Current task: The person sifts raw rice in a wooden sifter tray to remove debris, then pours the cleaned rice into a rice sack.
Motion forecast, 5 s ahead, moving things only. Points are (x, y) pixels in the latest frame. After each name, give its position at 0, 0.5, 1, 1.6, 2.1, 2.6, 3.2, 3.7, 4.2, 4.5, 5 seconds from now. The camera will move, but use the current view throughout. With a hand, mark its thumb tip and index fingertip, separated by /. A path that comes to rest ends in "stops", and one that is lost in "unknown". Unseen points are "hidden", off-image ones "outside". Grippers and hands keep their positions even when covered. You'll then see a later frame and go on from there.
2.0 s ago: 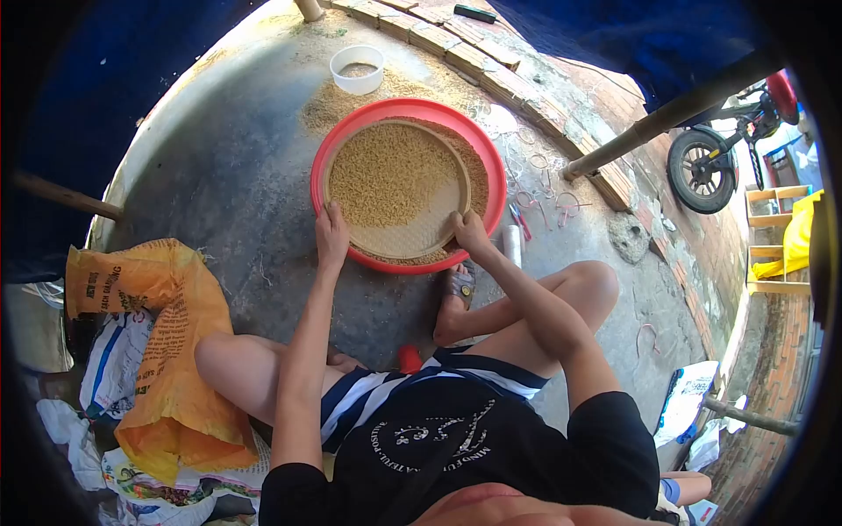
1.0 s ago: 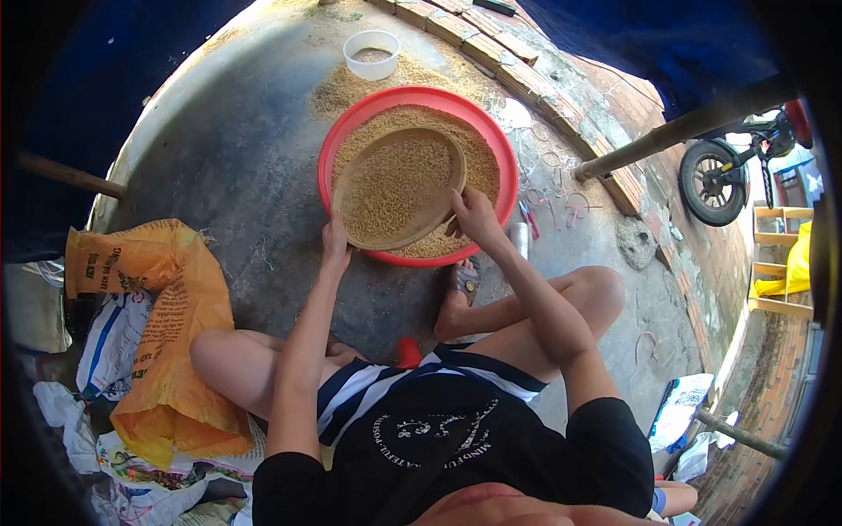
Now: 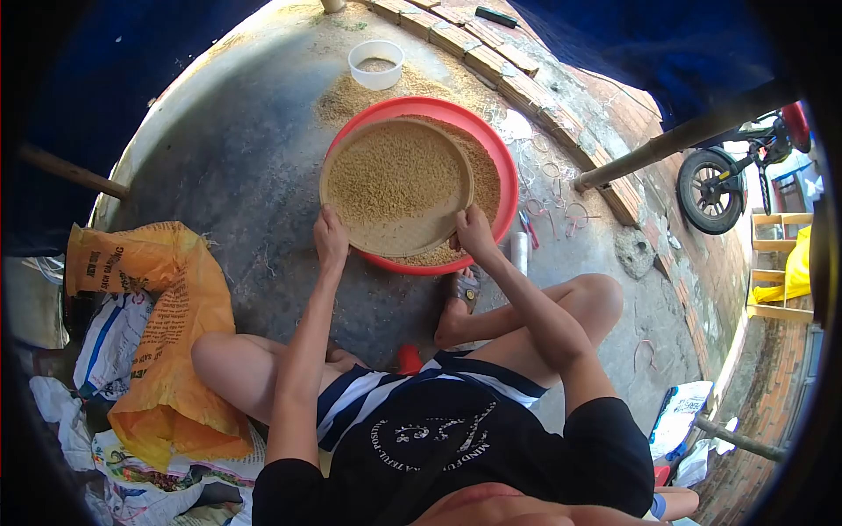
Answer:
round woven sifter tray with rice: (396, 187) (399, 204) (402, 210) (400, 210) (399, 186) (409, 189) (404, 204) (396, 162) (396, 154) (396, 212) (394, 203)
left hand: (326, 207)/(338, 215) (334, 212)/(347, 226) (339, 220)/(352, 233) (334, 216)/(344, 228) (327, 203)/(338, 210) (338, 192)/(345, 205) (341, 205)/(347, 215) (317, 193)/(328, 193) (312, 190)/(327, 186) (332, 222)/(340, 230) (329, 214)/(336, 218)
right hand: (460, 209)/(457, 215) (455, 223)/(455, 231) (454, 227)/(454, 236) (454, 228)/(450, 230) (461, 214)/(455, 218) (465, 222)/(459, 229) (459, 226)/(453, 237) (461, 204)/(459, 200) (468, 202)/(465, 195) (449, 233)/(446, 235) (450, 226)/(446, 236)

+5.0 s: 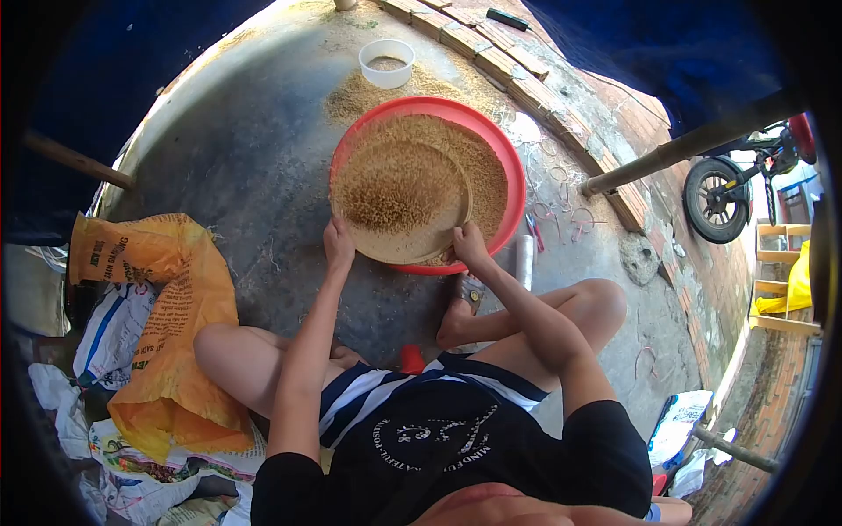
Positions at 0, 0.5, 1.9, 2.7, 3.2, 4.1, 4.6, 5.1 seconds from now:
round woven sifter tray with rice: (401, 201) (397, 163) (401, 209) (405, 206) (404, 214) (414, 214) (403, 205) (404, 216)
left hand: (336, 211)/(343, 215) (322, 197)/(333, 193) (338, 213)/(346, 223) (340, 209)/(352, 225) (341, 214)/(350, 221) (348, 212)/(361, 223) (335, 207)/(342, 219) (338, 215)/(348, 225)
right hand: (457, 227)/(452, 236) (461, 207)/(454, 203) (453, 230)/(451, 233) (457, 237)/(453, 239) (445, 259)/(443, 256) (471, 214)/(462, 219) (467, 223)/(471, 224) (466, 228)/(470, 227)

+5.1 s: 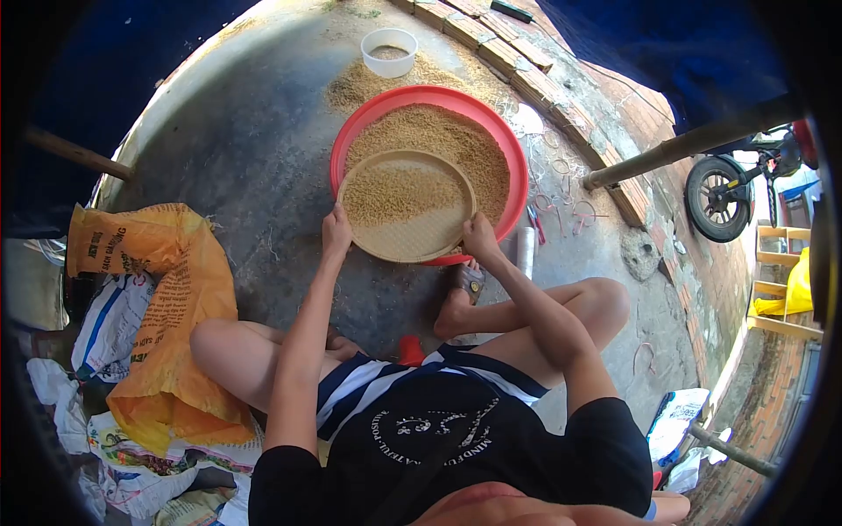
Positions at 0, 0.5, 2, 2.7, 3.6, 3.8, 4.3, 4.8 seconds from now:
round woven sifter tray with rice: (405, 205) (405, 198) (406, 172) (403, 154) (407, 207) (403, 177) (409, 221) (409, 222)
left hand: (338, 203)/(348, 214) (335, 200)/(343, 206) (328, 182)/(337, 183) (310, 180)/(326, 178) (339, 202)/(347, 213) (324, 185)/(333, 193) (343, 205)/(349, 223) (346, 206)/(351, 224)
right hand: (467, 219)/(472, 218) (468, 214)/(474, 213) (477, 205)/(482, 202) (476, 200)/(481, 197) (468, 218)/(471, 223) (472, 208)/(476, 206) (466, 234)/(467, 238) (462, 239)/(462, 243)

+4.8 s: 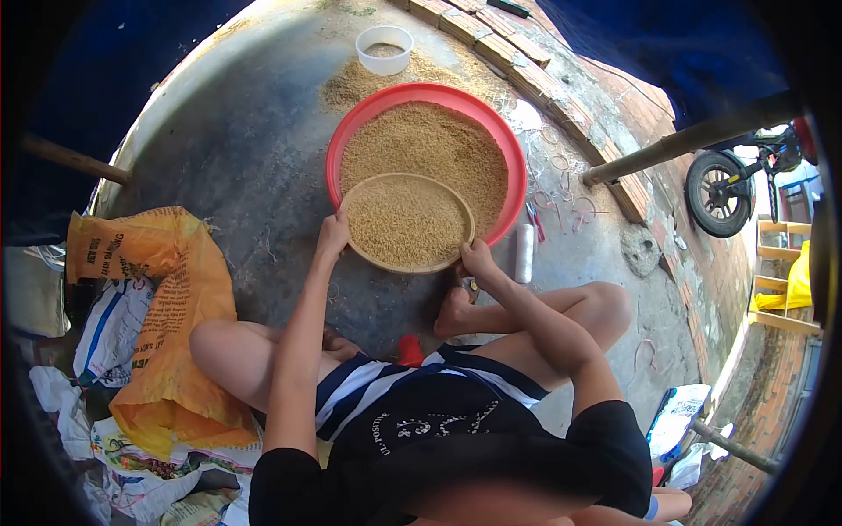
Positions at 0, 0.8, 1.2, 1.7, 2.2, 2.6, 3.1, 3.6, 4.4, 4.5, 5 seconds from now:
round woven sifter tray with rice: (407, 222) (399, 169) (402, 207) (398, 197) (395, 175) (393, 168) (397, 192) (398, 211) (395, 169) (394, 150) (403, 196)
left hand: (343, 208)/(348, 225) (318, 184)/(328, 187) (333, 204)/(340, 213) (330, 198)/(337, 206) (318, 188)/(327, 192) (311, 187)/(326, 191) (323, 199)/(332, 208) (331, 211)/(337, 221) (313, 190)/(324, 199) (303, 186)/(317, 189) (331, 195)/(338, 201)
right hand: (460, 238)/(461, 243) (469, 208)/(476, 203) (464, 222)/(466, 225) (462, 211)/(465, 205) (466, 203)/(471, 196) (467, 205)/(471, 199) (464, 215)/(467, 206) (459, 225)/(464, 221) (469, 205)/(474, 194) (469, 199)/(478, 186) (468, 219)/(469, 221)

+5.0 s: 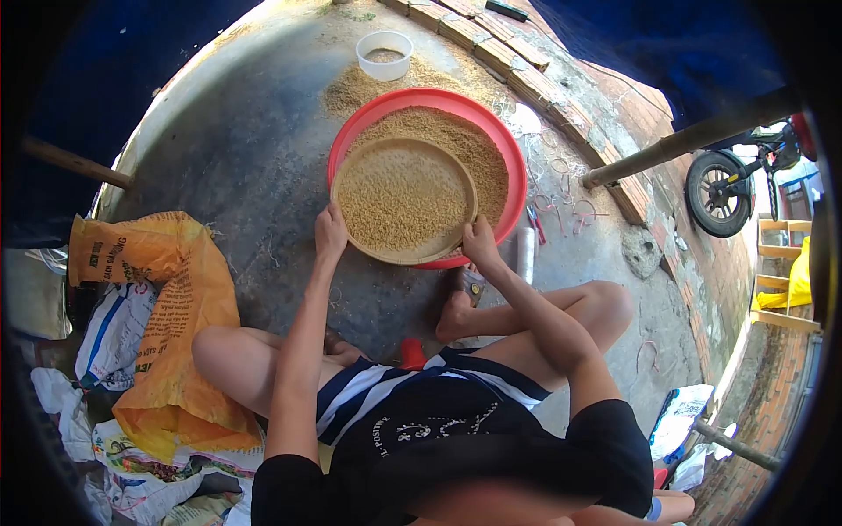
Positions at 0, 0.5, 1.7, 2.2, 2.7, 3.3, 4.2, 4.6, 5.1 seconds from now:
round woven sifter tray with rice: (404, 200) (395, 216) (392, 179) (398, 204) (401, 207) (398, 213) (392, 154) (403, 209) (403, 210)
left hand: (333, 199)/(340, 206) (324, 210)/(338, 218) (314, 191)/(323, 203) (328, 208)/(335, 218) (333, 208)/(338, 216) (332, 214)/(337, 224) (298, 188)/(315, 192) (334, 211)/(341, 221) (335, 209)/(340, 214)
right hand: (468, 222)/(470, 224) (449, 239)/(448, 242) (466, 207)/(471, 203) (461, 219)/(466, 218) (464, 218)/(469, 216) (460, 225)/(464, 220) (471, 203)/(478, 195) (464, 221)/(469, 225) (462, 227)/(467, 225)

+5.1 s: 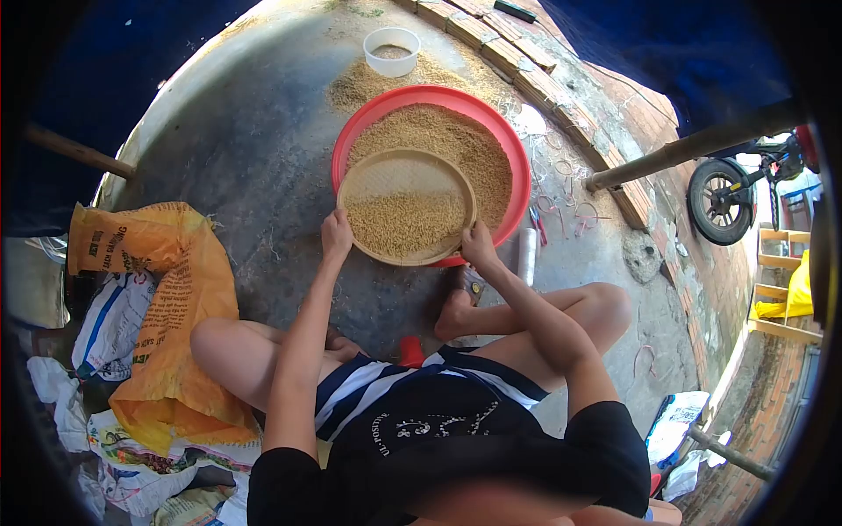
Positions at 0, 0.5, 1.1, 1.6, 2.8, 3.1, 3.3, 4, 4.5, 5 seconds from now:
round woven sifter tray with rice: (407, 206) (412, 207) (408, 206) (400, 187) (402, 181) (403, 189) (401, 155) (400, 202) (400, 176) (397, 153)
left hand: (338, 204)/(343, 209) (343, 194)/(347, 203) (341, 198)/(346, 209) (327, 195)/(336, 202) (331, 193)/(333, 200) (334, 202)/(333, 207) (326, 183)/(328, 186) (337, 208)/(338, 213) (333, 197)/(331, 197) (322, 184)/(325, 181)
right hand: (465, 225)/(470, 224) (470, 231)/(471, 232) (465, 227)/(466, 233) (461, 214)/(468, 210) (465, 209)/(471, 211) (468, 217)/(473, 220) (471, 198)/(479, 200) (460, 221)/(463, 224) (462, 208)/(467, 202) (468, 198)/(468, 198)

